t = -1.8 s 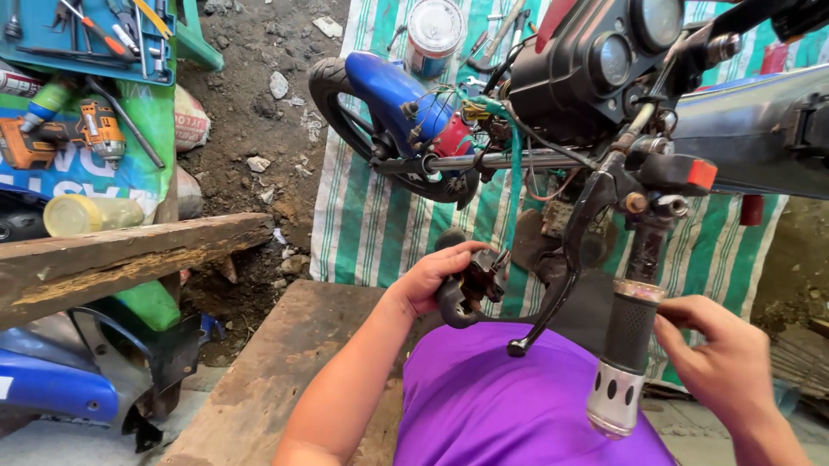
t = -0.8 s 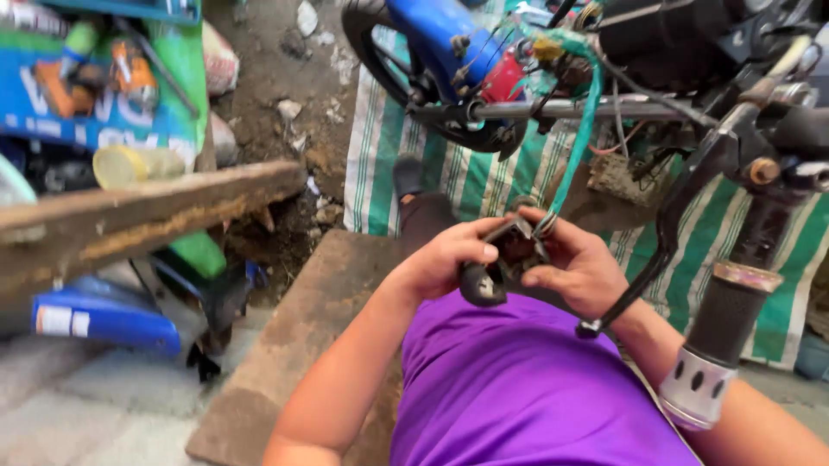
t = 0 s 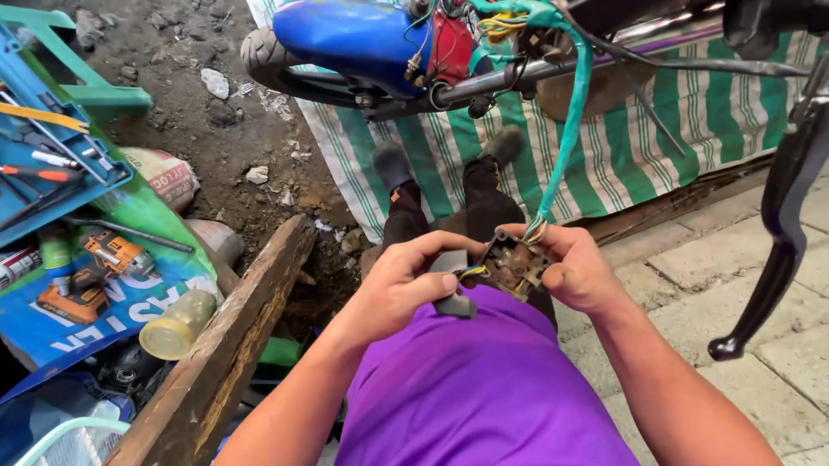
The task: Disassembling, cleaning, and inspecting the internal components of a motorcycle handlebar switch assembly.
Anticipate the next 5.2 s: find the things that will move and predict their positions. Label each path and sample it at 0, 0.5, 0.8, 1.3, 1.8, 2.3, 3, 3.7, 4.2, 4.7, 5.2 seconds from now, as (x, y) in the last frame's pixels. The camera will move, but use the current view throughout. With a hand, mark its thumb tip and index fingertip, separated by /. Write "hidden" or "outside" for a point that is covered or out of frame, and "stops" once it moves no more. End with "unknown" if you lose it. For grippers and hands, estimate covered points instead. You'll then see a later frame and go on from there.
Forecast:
black handlebar switch housing with green-taped cable: (495, 272) (512, 276) (518, 275) (541, 280) (532, 263) (531, 258) (531, 251) (519, 220) (527, 220) (535, 225) (524, 232)
left hand: (453, 283)/(480, 250) (465, 284)/(507, 241) (468, 288)/(515, 242) (503, 290)/(529, 249) (488, 285)/(525, 237) (483, 276)/(529, 216) (497, 292)/(502, 210) (495, 236)/(503, 186) (509, 230)/(513, 194) (512, 216)/(513, 193) (533, 270)/(521, 201)
right hand: (554, 282)/(503, 227) (569, 292)/(520, 232) (569, 298)/(523, 235) (609, 272)/(534, 235) (581, 265)/(541, 215) (576, 258)/(543, 213) (582, 259)/(546, 206) (524, 252)/(549, 195) (543, 239)/(557, 191) (558, 228)/(548, 193) (551, 229)/(524, 227)

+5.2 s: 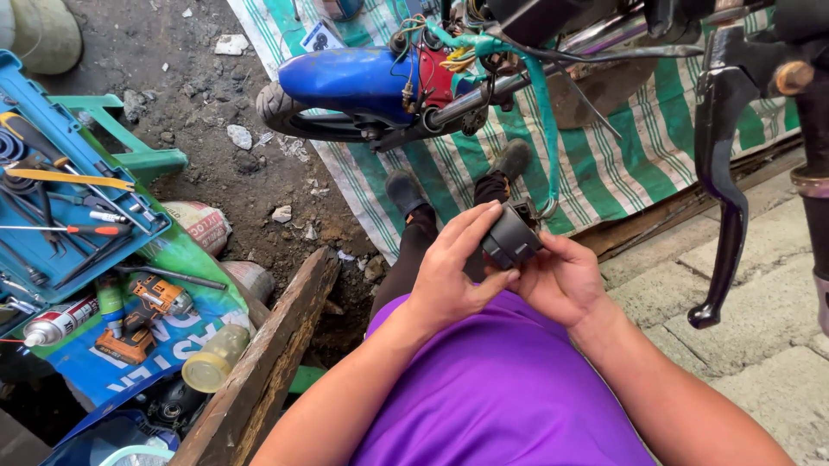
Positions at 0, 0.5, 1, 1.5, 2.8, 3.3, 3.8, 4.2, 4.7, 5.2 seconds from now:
black handlebar switch housing with green-taped cable: (512, 237) (497, 235) (493, 241) (499, 241) (511, 263) (522, 274) (513, 276) (521, 290) (520, 289) (529, 293)
left hand: (521, 271)/(499, 207) (478, 255)/(494, 195) (492, 278)/(485, 210) (453, 237)/(473, 201) (461, 247)/(488, 241) (479, 259)/(505, 264) (478, 234)/(513, 261) (485, 232)/(513, 258) (476, 233)/(503, 279) (479, 250)/(529, 262)
right hand: (541, 232)/(516, 232) (534, 241)/(511, 231) (533, 246)/(509, 243) (510, 250)/(514, 225) (541, 277)/(544, 251) (552, 287)/(556, 258) (513, 314)/(515, 237) (492, 319)/(494, 261) (499, 317)/(501, 264) (506, 320)/(507, 252)

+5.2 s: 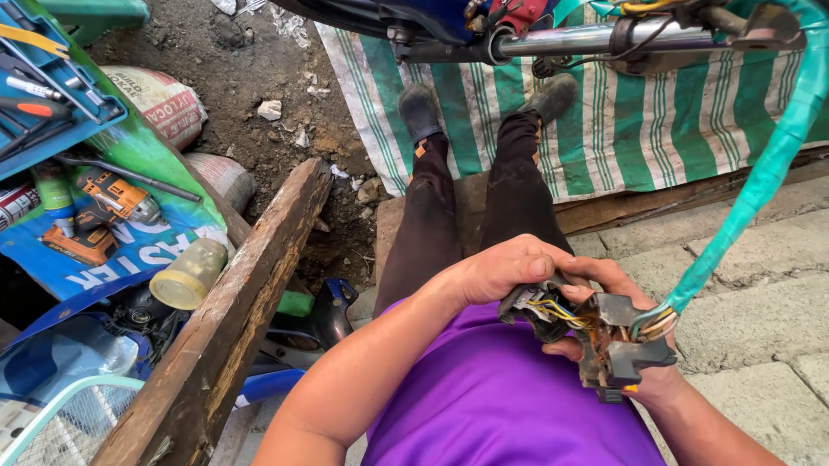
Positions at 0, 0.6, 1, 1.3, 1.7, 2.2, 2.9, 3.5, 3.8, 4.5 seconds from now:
black handlebar switch housing with green-taped cable: (589, 326) (599, 319) (607, 312) (601, 316) (609, 312) (589, 281) (589, 278) (589, 273) (587, 271) (588, 283)
left hand: (547, 268)/(592, 279) (560, 251)/(557, 272) (551, 244)/(576, 257) (537, 251)/(574, 259) (540, 278)/(564, 236) (540, 290)/(552, 251) (549, 311)/(545, 258) (555, 327)/(558, 258) (564, 339)/(561, 257) (540, 333)/(562, 266)
right hand: (551, 347)/(570, 262) (571, 335)/(581, 275) (575, 317)/(604, 283) (575, 333)/(592, 295) (599, 334)/(618, 270) (592, 316)/(604, 259) (575, 285)/(602, 245) (586, 290)/(587, 254) (569, 280)/(608, 250) (583, 291)/(583, 263)

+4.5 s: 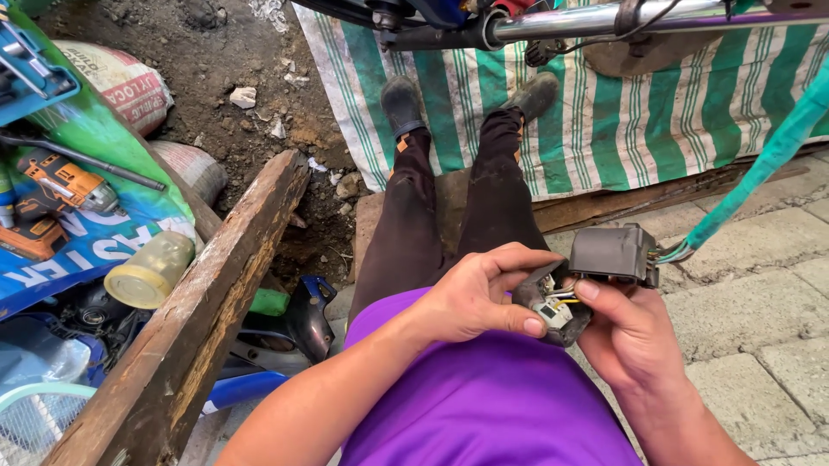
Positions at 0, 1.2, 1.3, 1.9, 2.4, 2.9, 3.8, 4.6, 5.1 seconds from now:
black handlebar switch housing with green-taped cable: (586, 277) (577, 283) (577, 283) (578, 278) (572, 269) (568, 267) (571, 285) (577, 306) (586, 294)
left hand: (540, 330)/(559, 260) (530, 332)/(555, 264) (529, 331)/(554, 261) (527, 324)/(547, 262) (514, 281)/(546, 252) (515, 269)/(543, 256) (533, 335)/(556, 257) (539, 341)/(568, 277) (549, 338)/(568, 265)
right hand: (578, 286)/(577, 257) (572, 299)/(571, 261) (572, 300)/(573, 260) (569, 295)/(572, 258) (569, 297)/(576, 252) (530, 326)/(551, 269) (541, 313)/(554, 276) (559, 313)/(554, 293) (553, 310)/(579, 282)

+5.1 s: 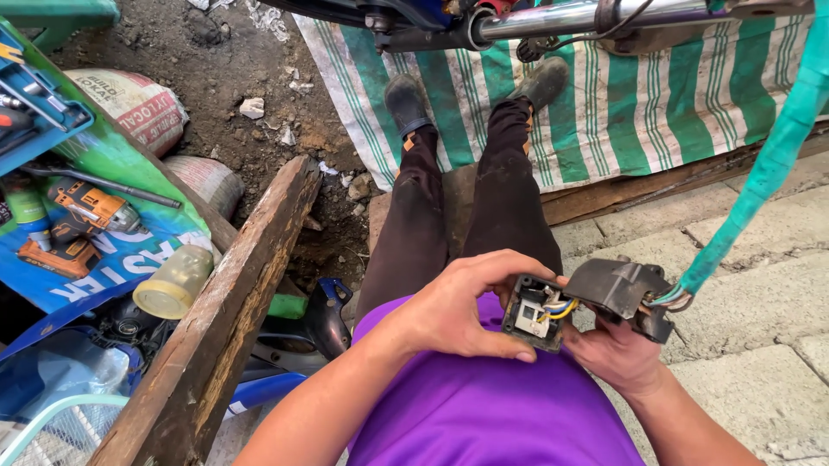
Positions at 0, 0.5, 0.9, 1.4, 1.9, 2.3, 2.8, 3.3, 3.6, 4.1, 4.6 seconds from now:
black handlebar switch housing with green-taped cable: (583, 303) (571, 288) (572, 288) (569, 282) (575, 284) (576, 292) (579, 314) (580, 317) (575, 266) (578, 159) hidden
left hand: (537, 355)/(556, 279) (526, 339)/(540, 263) (531, 336)/(543, 263) (524, 331)/(533, 260) (525, 332)/(542, 263) (531, 339)/(541, 274) (529, 368)/(558, 295) (525, 382)/(558, 304) (541, 323)/(552, 250) (487, 204)/(469, 138) (347, 228)/(366, 266)
right hand: (555, 315)/(579, 287) (528, 339)/(543, 294) (537, 333)/(554, 290) (530, 332)/(549, 292) (531, 335)/(571, 299) (538, 341)/(576, 320) (547, 387)/(558, 284) (559, 369)/(553, 303) (536, 323)/(550, 246) (520, 306)/(522, 264) (529, 351)/(496, 303)

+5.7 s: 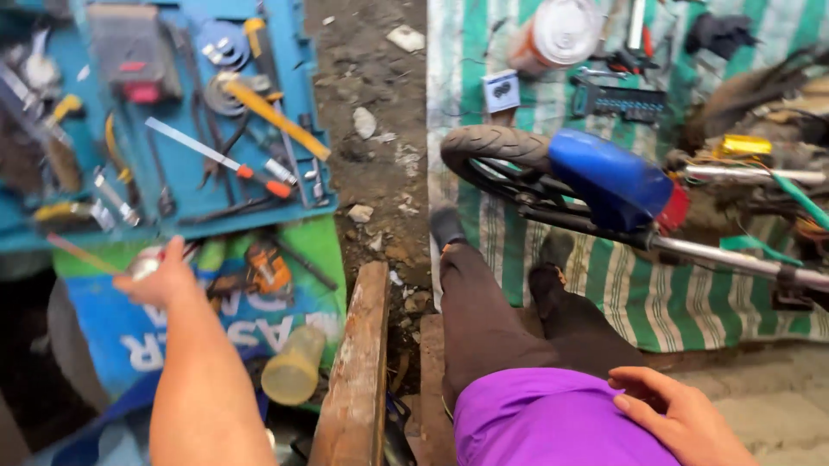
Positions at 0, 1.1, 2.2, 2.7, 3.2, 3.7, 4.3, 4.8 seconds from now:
black handlebar switch housing with green-taped cable: hidden hidden (753, 296) (770, 301) (737, 375) (702, 386) (712, 399) (678, 411)
red and white lubricant spray can with straw: (155, 261) (671, 373) outside outside outside outside outside outside
left hand: (171, 235)/(114, 277) (590, 356)/(576, 312) (735, 323)/(715, 266) (760, 331)/(735, 279) (693, 400)/(707, 352) (652, 396)/(663, 351) (656, 345)/(684, 347) (632, 367)/(660, 377)
right hand: (616, 398)/(607, 379) (665, 436)/(677, 379) outside outside outside outside outside outside

